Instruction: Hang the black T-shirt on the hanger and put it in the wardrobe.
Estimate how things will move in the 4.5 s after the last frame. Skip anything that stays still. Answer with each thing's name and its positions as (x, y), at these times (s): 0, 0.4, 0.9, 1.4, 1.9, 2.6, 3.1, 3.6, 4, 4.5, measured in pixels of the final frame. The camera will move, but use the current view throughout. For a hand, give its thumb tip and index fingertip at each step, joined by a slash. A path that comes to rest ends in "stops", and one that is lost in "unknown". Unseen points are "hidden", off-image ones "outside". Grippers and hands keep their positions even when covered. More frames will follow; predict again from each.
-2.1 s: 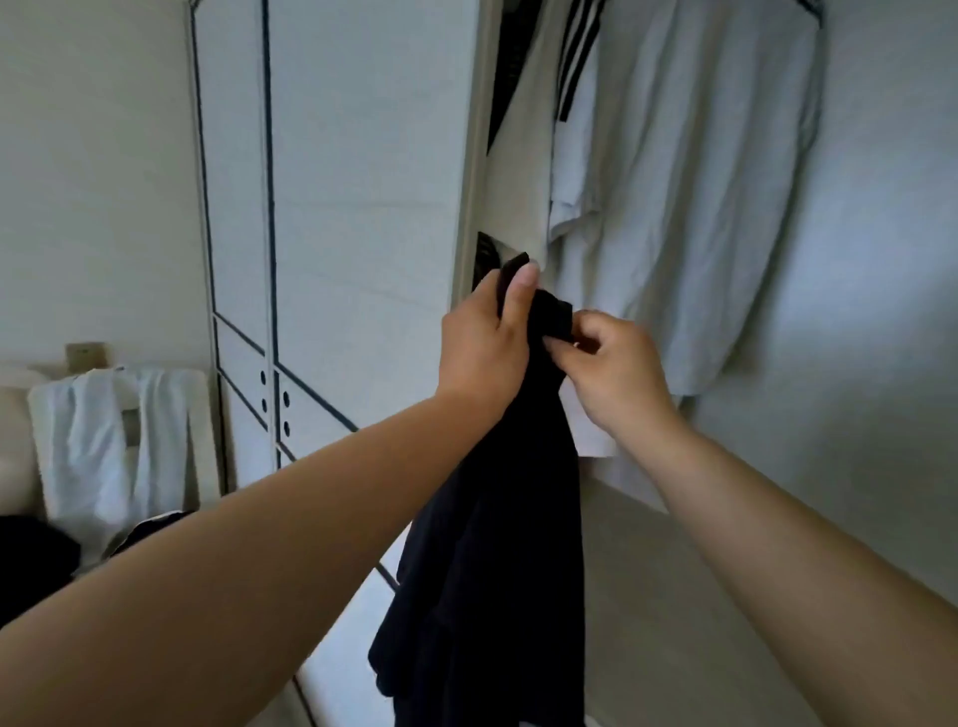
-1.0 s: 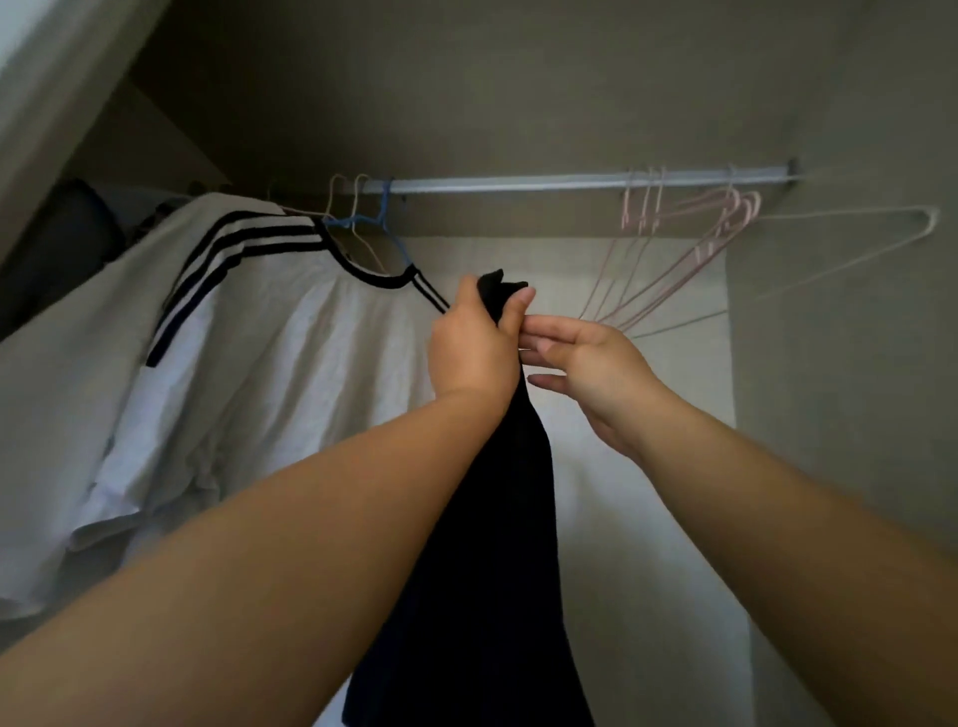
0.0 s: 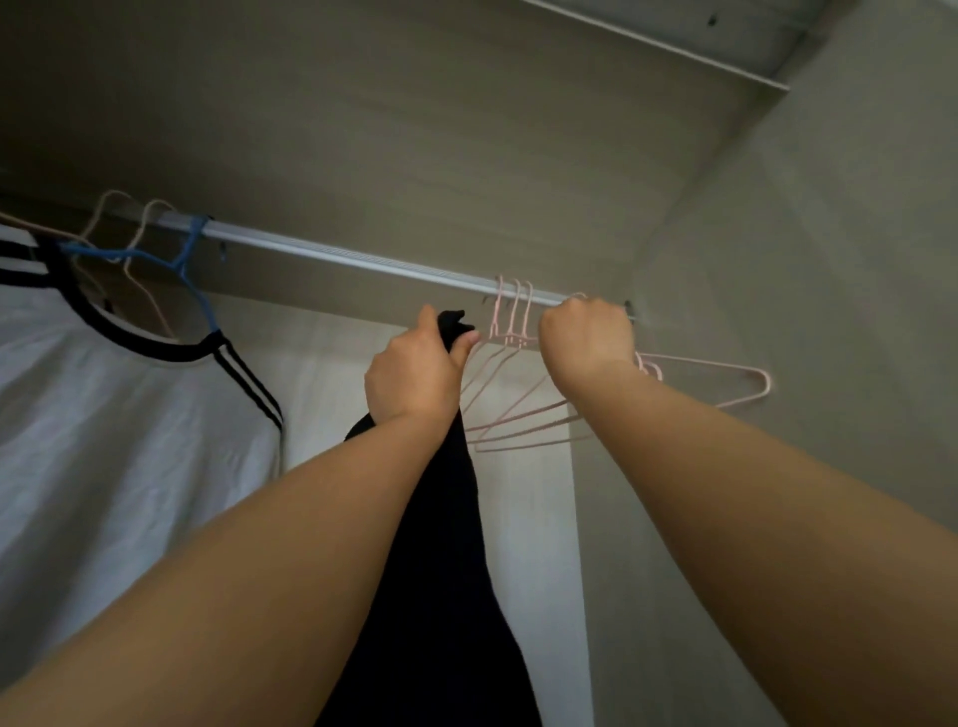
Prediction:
black T-shirt: (434, 577) (399, 586) outside hidden hidden hidden hidden hidden hidden hidden
pink wire hanger with small side hooks: (531, 367) (486, 324) (402, 436) outside outside outside hidden hidden outside outside
left hand: (471, 322)/(430, 326) (452, 339)/(415, 333) (338, 462)/(337, 488) outside outside unknown
right hand: (572, 325)/(557, 324) (575, 329)/(568, 325) (487, 517)/(475, 509) outside outside outside outside outside outside outside

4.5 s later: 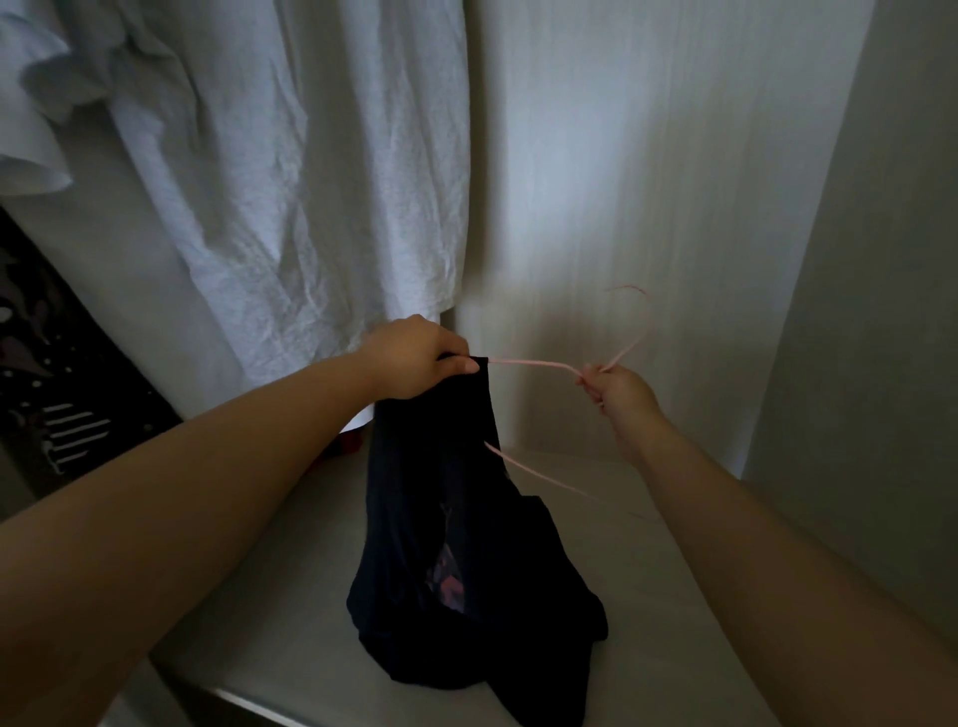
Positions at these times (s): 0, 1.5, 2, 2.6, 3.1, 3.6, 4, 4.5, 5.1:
black T-shirt: (464, 555) (448, 574) (451, 558) (468, 551) (462, 550) (468, 558) (486, 556) (503, 551) (518, 526)
pink wire hanger with small side hooks: (542, 412) (453, 432) (431, 439) (441, 434) (431, 430) (451, 457) (483, 443) (505, 434) (529, 390)
left hand: (476, 358)/(456, 374) (425, 390)/(433, 399) (400, 407)/(409, 406) (406, 411)/(418, 406) (397, 409)/(408, 403) (432, 429)/(444, 440) (470, 410)/(476, 426) (488, 404)/(489, 425) (432, 370)/(440, 376)
right hand: (580, 366)/(578, 382) (523, 500)/(527, 516) (582, 468)/(572, 474) (605, 458)/(596, 463) (607, 458)/(598, 461) (607, 439)/(606, 446) (554, 408)/(553, 418) (537, 400)/(540, 414) (551, 363)/(545, 375)

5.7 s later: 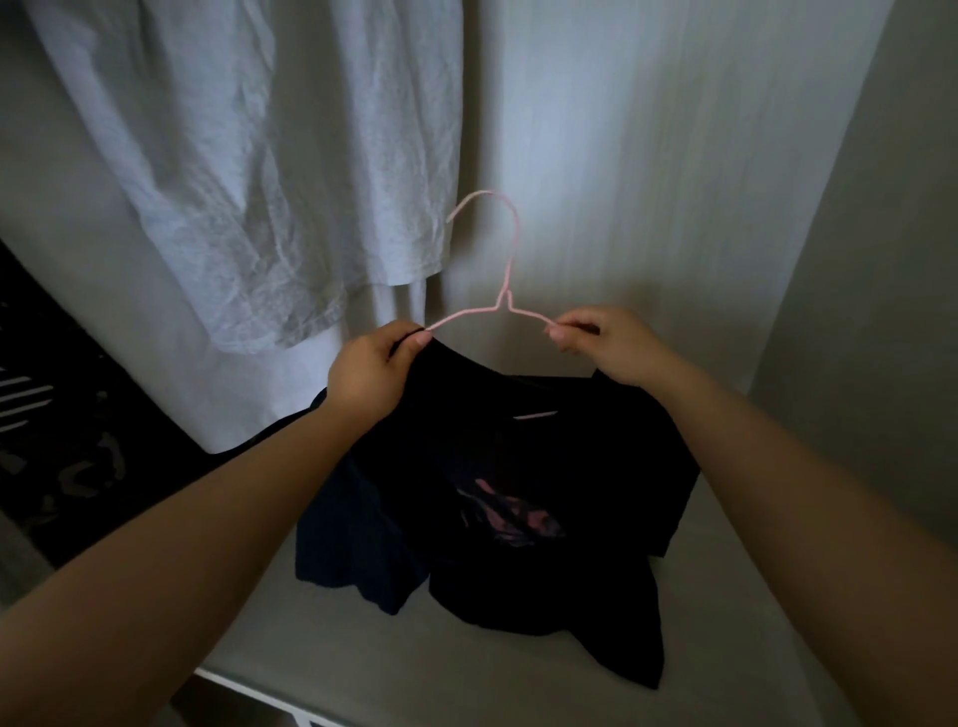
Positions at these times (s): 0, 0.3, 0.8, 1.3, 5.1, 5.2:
black T-shirt: (501, 502) (496, 496) (497, 491) (508, 474) outside outside
pink wire hanger with small side hooks: (501, 342) (477, 336) (494, 341) (524, 312) hidden outside
left hand: (421, 328)/(429, 341) (394, 327)/(399, 335) (416, 331)/(424, 339) (405, 294)/(413, 309) outside outside
right hand: (547, 332)/(545, 340) (594, 346)/(592, 353) (562, 324)/(556, 327) (579, 302)/(566, 309) unknown

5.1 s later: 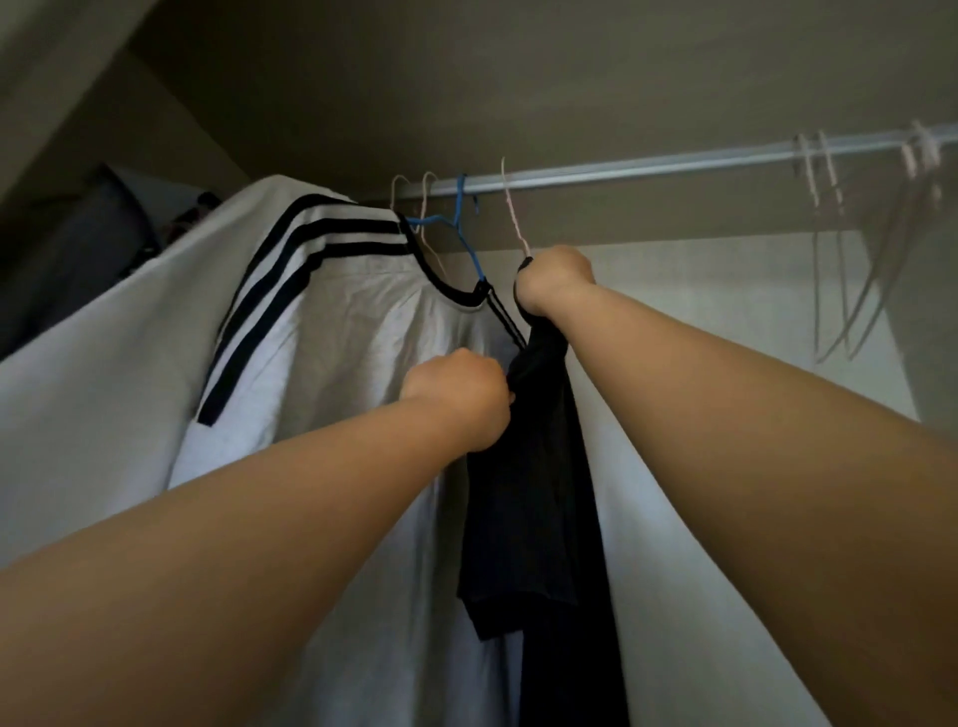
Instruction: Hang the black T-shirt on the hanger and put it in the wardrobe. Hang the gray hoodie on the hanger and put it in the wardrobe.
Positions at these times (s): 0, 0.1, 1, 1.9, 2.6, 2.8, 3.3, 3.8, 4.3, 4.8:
black T-shirt: (539, 517) (521, 525) (467, 573) (467, 573) hidden hidden hidden hidden hidden hidden
left hand: (506, 382)/(480, 393) (481, 380)/(462, 396) (337, 569)/(344, 472) unknown

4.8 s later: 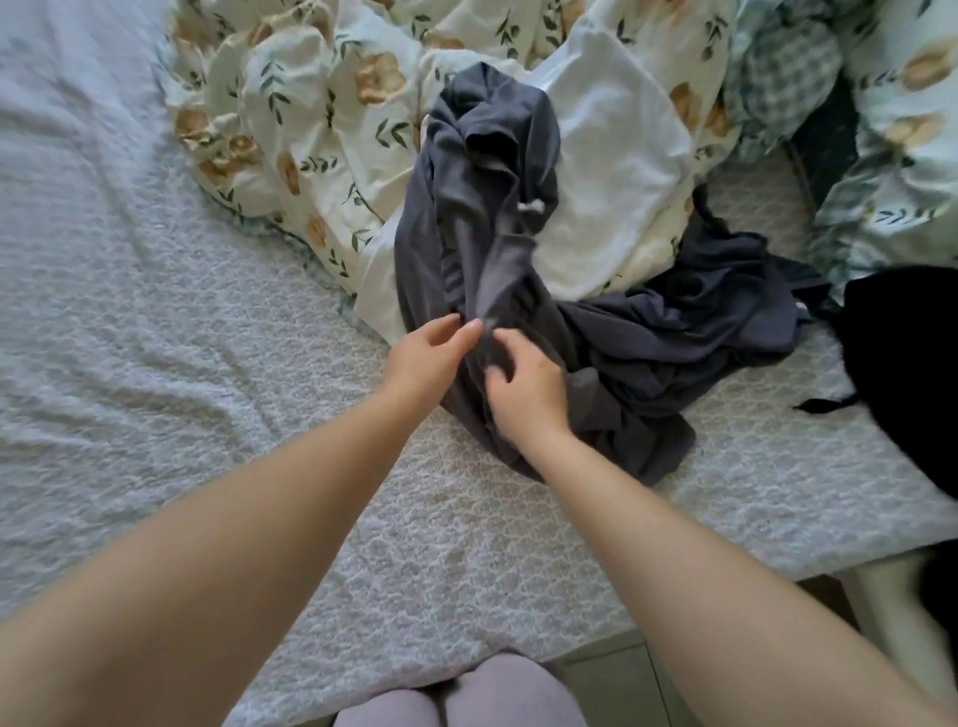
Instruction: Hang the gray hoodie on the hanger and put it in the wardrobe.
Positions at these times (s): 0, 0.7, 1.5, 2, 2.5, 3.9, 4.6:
gray hoodie: (494, 292) (483, 373) (435, 451) (455, 493) (447, 559) hidden hidden
left hand: (477, 320)/(465, 316) (452, 444)/(450, 478) (180, 386)/(226, 416) (409, 509)/(400, 507) (446, 613)/(446, 660) unknown
right hand: (495, 362)/(493, 327) (493, 395)/(448, 351) (480, 506)/(498, 510) (402, 542)/(411, 498) (394, 692)/(416, 704) unknown

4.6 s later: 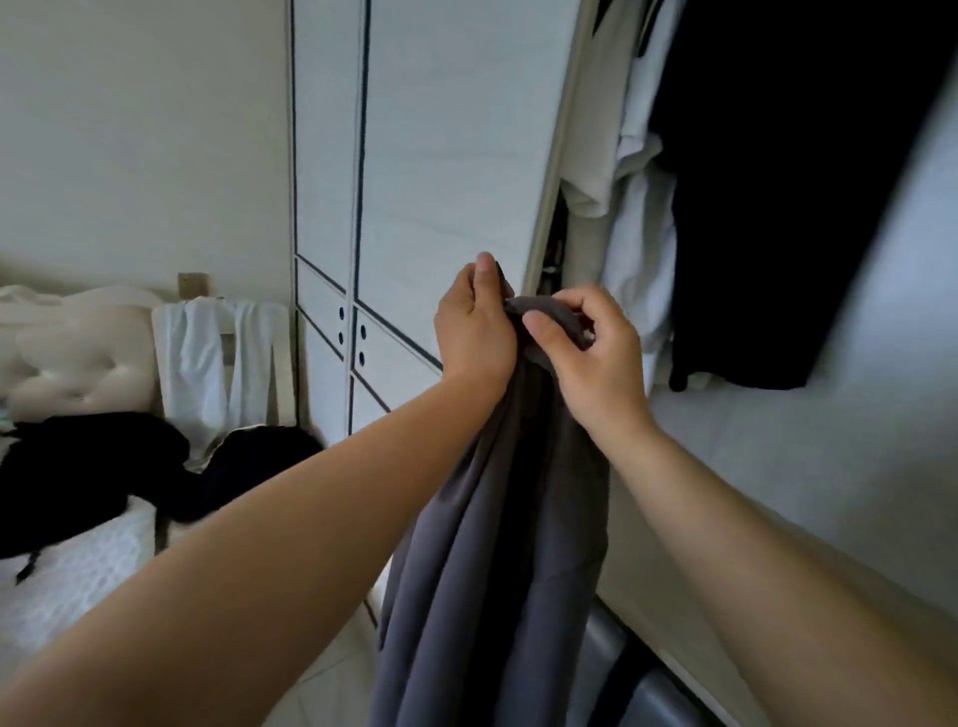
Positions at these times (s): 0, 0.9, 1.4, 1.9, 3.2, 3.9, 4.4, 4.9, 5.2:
gray hoodie: (501, 532) (899, 264) (893, 251) (822, 286) (898, 244) outside outside (941, 137) (869, 227)
left hand: (480, 252)/(510, 296) outside (939, 21)/(937, 31) (928, 119)/(940, 131) outside outside outside outside outside
right hand: (520, 314)/(539, 308) outside outside (906, 169)/(903, 172) outside outside outside outside outside

